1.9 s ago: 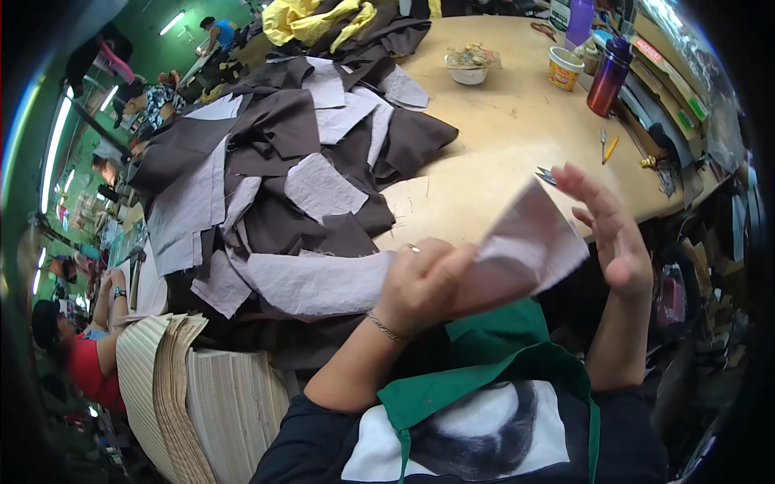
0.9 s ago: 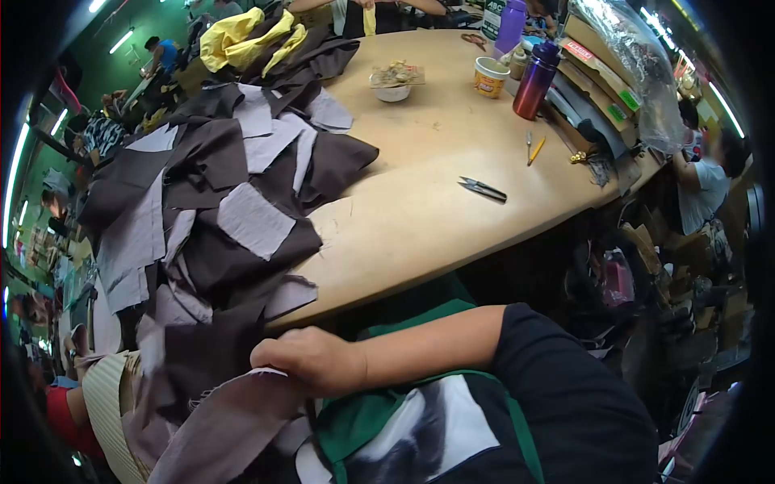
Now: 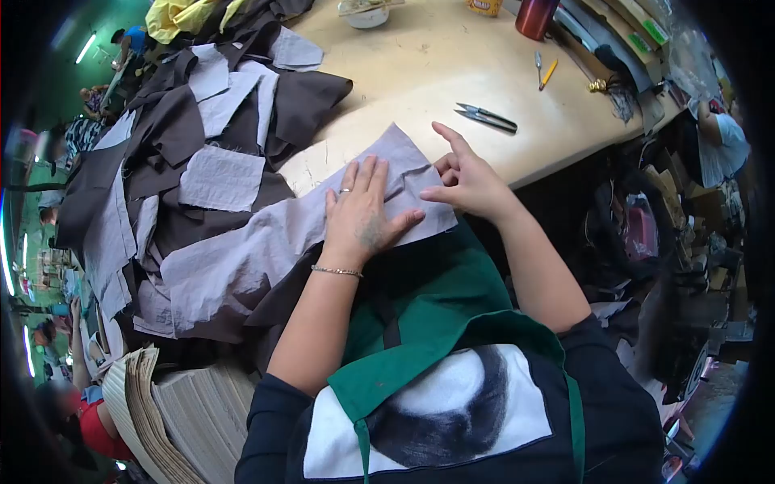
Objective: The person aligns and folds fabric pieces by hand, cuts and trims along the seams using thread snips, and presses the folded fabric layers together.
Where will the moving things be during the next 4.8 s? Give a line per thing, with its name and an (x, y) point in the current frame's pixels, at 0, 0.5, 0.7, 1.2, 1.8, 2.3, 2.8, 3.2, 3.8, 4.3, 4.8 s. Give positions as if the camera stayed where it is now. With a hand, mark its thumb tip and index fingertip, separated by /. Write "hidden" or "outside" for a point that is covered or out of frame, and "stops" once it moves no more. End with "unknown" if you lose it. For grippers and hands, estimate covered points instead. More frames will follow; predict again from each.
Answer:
lavender and dark brown sewn fabric piece: (291, 240) (291, 236) (297, 232) (297, 240) (299, 243) (300, 259) (301, 262) (300, 264) (304, 260) (296, 263) (278, 265)
black thread snips: (487, 117) (487, 117) (477, 114) (468, 146) (469, 163) (474, 156) (454, 177) (535, 133) (441, 183) (497, 112) (503, 124)
left hand: (420, 218)/(378, 163) (418, 219)/(379, 163) (421, 206)/(389, 159) (398, 164)/(400, 161) (407, 161)/(410, 155) (410, 175)/(415, 171) (410, 186)/(418, 183) (397, 185)/(400, 171) (404, 200)/(406, 179) (386, 178)/(387, 162) (348, 207)/(345, 188)
right hand: (424, 187)/(433, 128) (465, 151)/(468, 145) (475, 134)/(479, 119) (468, 164)/(466, 137) (432, 172)/(452, 134) (442, 154)/(445, 144) (429, 169)/(425, 148) (496, 134)/(500, 123) (436, 200)/(423, 187) (489, 115)/(503, 100) (407, 207)/(387, 188)

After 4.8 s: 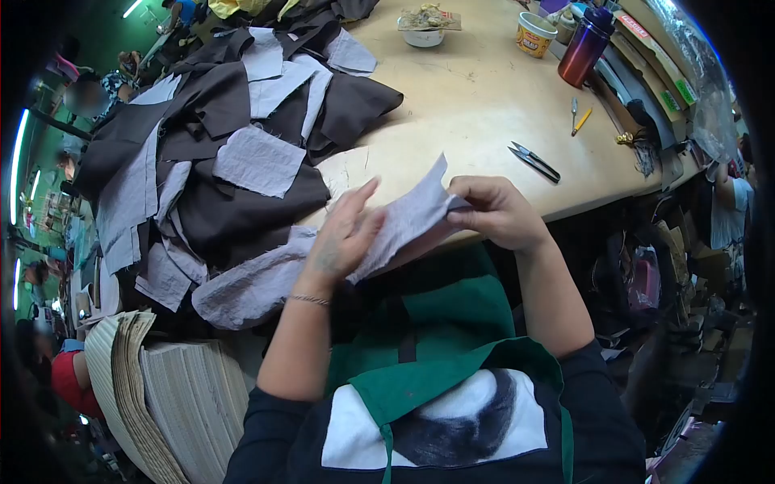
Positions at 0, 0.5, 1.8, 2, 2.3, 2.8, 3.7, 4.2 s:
lavender and dark brown sewn fabric piece: (309, 254) (256, 386) (290, 214) (314, 205) (334, 210) (353, 199) (364, 199) (368, 198)
left hand: (387, 212)/(385, 194) (166, 373)/(178, 360) (364, 252)/(376, 174) (427, 200)/(420, 167) (453, 212)/(450, 197) (486, 194)/(488, 187) (493, 212)/(495, 203) (489, 213)/(492, 202)
right hand: (445, 222)/(431, 200) (357, 363)/(322, 347) (458, 222)/(454, 212) (469, 226)/(467, 216) (468, 212)/(474, 211) (499, 190)/(506, 191) (508, 210)/(506, 195) (509, 213)/(501, 205)

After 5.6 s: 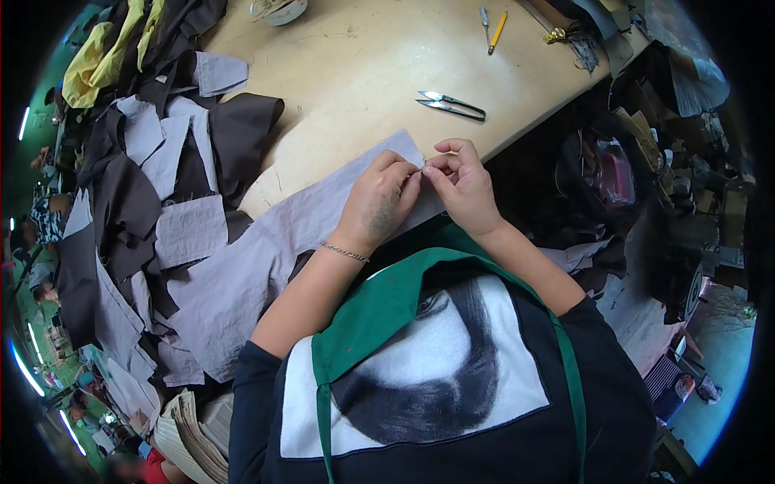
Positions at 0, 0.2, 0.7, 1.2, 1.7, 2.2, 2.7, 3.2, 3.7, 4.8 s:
lavender and dark brown sewn fabric piece: (291, 230) (290, 230) (290, 231) (296, 225) (304, 227) (307, 229) (290, 249) stops
left hand: (416, 178)/(413, 174) (416, 177)/(411, 175) (414, 170)/(412, 168) (422, 167)/(417, 160) (426, 170)/(417, 167) (419, 206)/(416, 163) (404, 200)/(379, 161) unknown
right hand: (426, 169)/(437, 147) (425, 170)/(436, 148) (431, 171)/(441, 146) (427, 178)/(433, 139) (441, 174)/(440, 162) (451, 178)/(445, 174) (412, 169)/(405, 165) (404, 172)/(400, 164) (406, 175)/(401, 169) (401, 169)/(402, 161)

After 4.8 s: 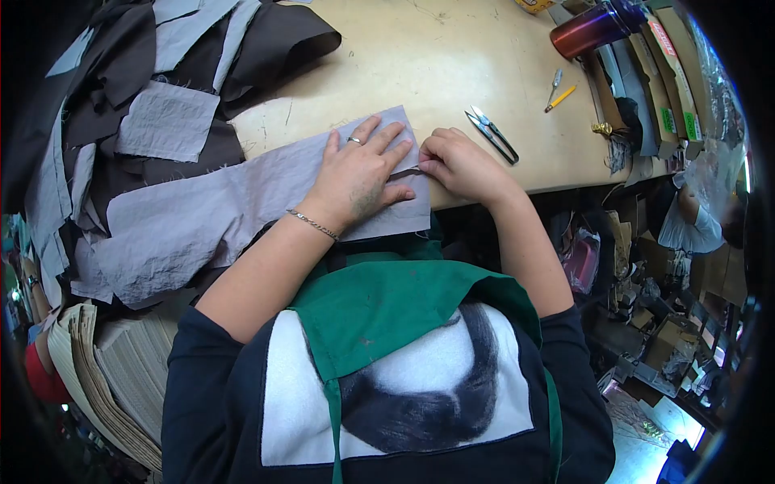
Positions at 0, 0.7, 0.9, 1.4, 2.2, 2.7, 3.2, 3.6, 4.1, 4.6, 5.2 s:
black thread snips: (493, 134) (493, 134) (493, 134) (493, 134) (493, 134) (493, 134) (493, 134) (493, 134) (492, 131) (447, 156) (434, 148)
right hand: (421, 167)/(425, 160) (435, 150)/(441, 140) (424, 178)/(427, 166) (417, 175)/(427, 164) (426, 181)/(414, 172) (434, 184)/(417, 175) (420, 166)/(423, 159) (420, 161)/(436, 149) (486, 145)/(501, 132) (455, 170)/(445, 147) (446, 161)/(435, 141)

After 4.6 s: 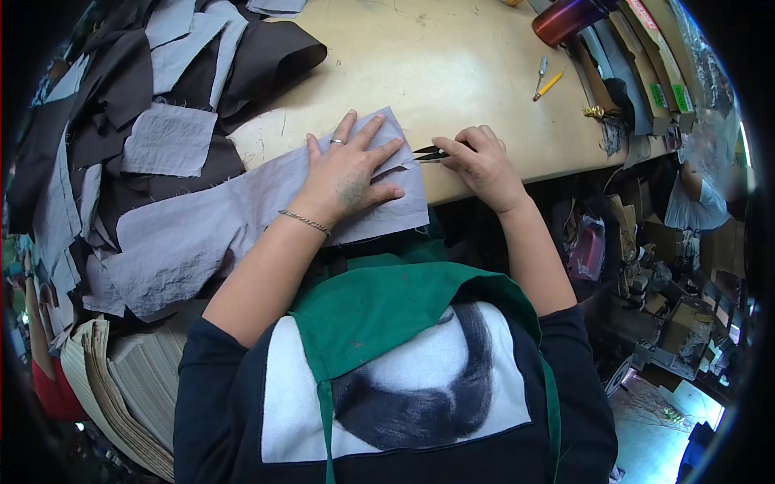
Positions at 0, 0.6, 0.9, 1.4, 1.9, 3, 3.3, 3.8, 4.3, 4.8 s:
black thread snips: (438, 152) (429, 146) (439, 154) (412, 158) (437, 149) (456, 158) (432, 162) (414, 167) (428, 159) (404, 166)
right hand: (447, 165)/(435, 144) (438, 157)/(424, 139) (453, 161)/(435, 143) (424, 167)/(405, 150) (450, 157)/(441, 135) (475, 164)/(458, 146) (452, 167)/(435, 148) (435, 167)/(415, 151) (452, 161)/(430, 147) (432, 165)/(408, 151)

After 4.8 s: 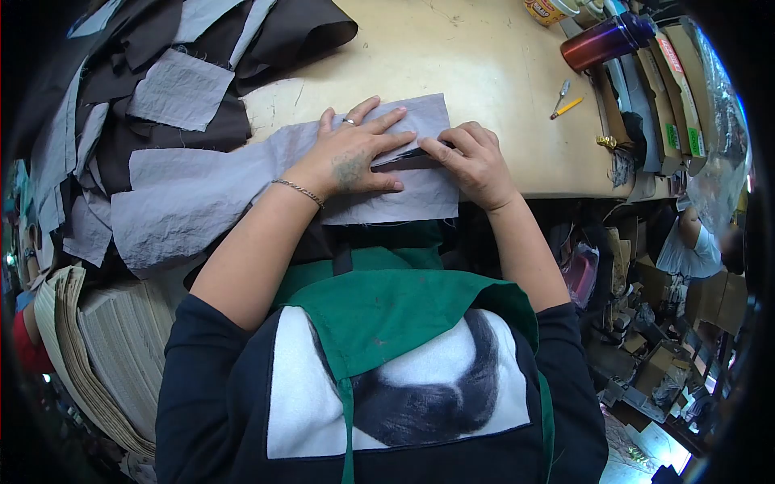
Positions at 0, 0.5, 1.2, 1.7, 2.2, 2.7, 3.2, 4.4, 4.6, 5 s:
lavender and dark brown sewn fabric piece: (279, 162) (277, 162) (277, 161) (269, 168) (262, 164) (262, 162) (263, 161) (242, 154) (239, 155) (235, 153)
black thread snips: (417, 152) (414, 154) (412, 154) (396, 158) (385, 150) (399, 145) (405, 148) (354, 142) (350, 143) (347, 141)
left hand: (394, 192)/(409, 138) (392, 194)/(409, 136) (391, 194)/(410, 137) (368, 198)/(376, 140) (362, 203)/(378, 138) unknown
right hand: (442, 161)/(421, 142) (436, 163)/(417, 146) (437, 163)/(417, 145) (420, 165)/(398, 146) (409, 159)/(384, 140) (429, 156)/(402, 136) (435, 158)/(408, 138) (382, 148)/(356, 133) (375, 151)/(350, 134) (368, 148)/(349, 129)

